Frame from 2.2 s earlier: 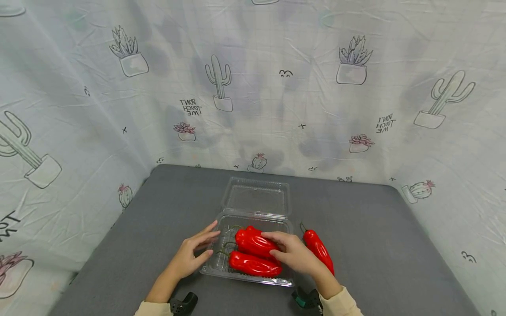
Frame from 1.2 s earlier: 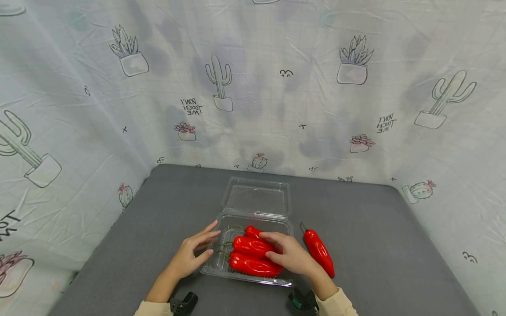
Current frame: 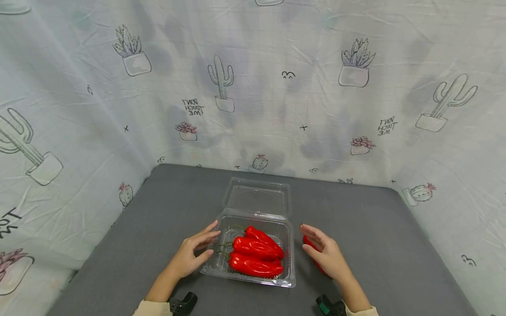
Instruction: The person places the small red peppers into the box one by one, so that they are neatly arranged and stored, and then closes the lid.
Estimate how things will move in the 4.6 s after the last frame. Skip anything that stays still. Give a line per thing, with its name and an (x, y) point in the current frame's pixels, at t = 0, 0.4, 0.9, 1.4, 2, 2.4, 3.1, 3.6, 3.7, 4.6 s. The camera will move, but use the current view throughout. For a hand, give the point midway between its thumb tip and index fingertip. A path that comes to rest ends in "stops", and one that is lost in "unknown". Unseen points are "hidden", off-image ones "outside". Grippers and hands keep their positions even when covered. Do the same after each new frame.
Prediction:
red pepper: (316, 253) (316, 253) (316, 253) (318, 252) (318, 252) (317, 251) (317, 244) (316, 239) (315, 238) (295, 226)
right hand: (299, 238) (312, 237) (317, 243) (314, 247) (313, 248) (312, 247) (314, 242) (313, 236) (312, 235) (290, 224)

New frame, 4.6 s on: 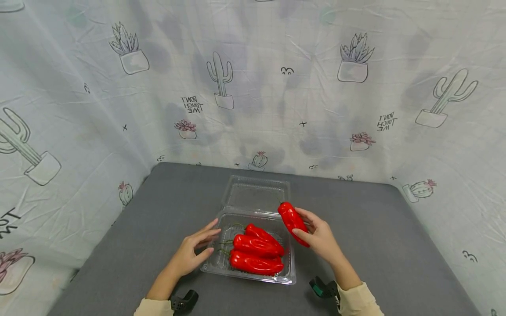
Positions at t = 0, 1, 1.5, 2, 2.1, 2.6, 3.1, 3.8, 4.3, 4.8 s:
red pepper: (295, 223) (268, 224) (264, 231) stops
right hand: (290, 221) (262, 223) (257, 230) (257, 229) (257, 229) (259, 226) (271, 218) (290, 204) stops

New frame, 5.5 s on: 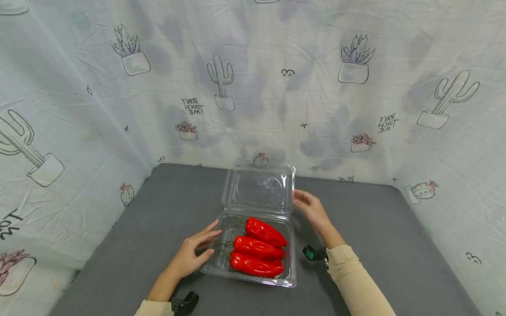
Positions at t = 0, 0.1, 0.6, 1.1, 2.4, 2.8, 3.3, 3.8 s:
clear plastic box with hinged lid: (254, 227) (254, 227) (254, 224) (254, 224) (251, 241) (251, 244) stops
right hand: (291, 198) (291, 197) (293, 198) (294, 202) (298, 229) (296, 235) (292, 245) (287, 254)

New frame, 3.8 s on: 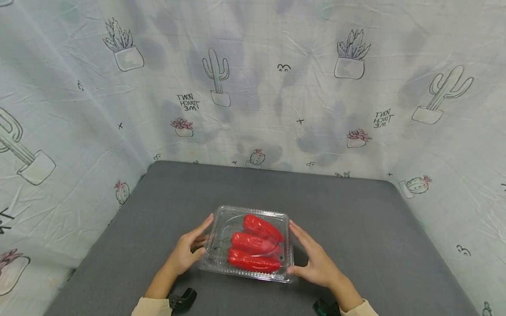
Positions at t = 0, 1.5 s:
left hand: (204, 234) (205, 245)

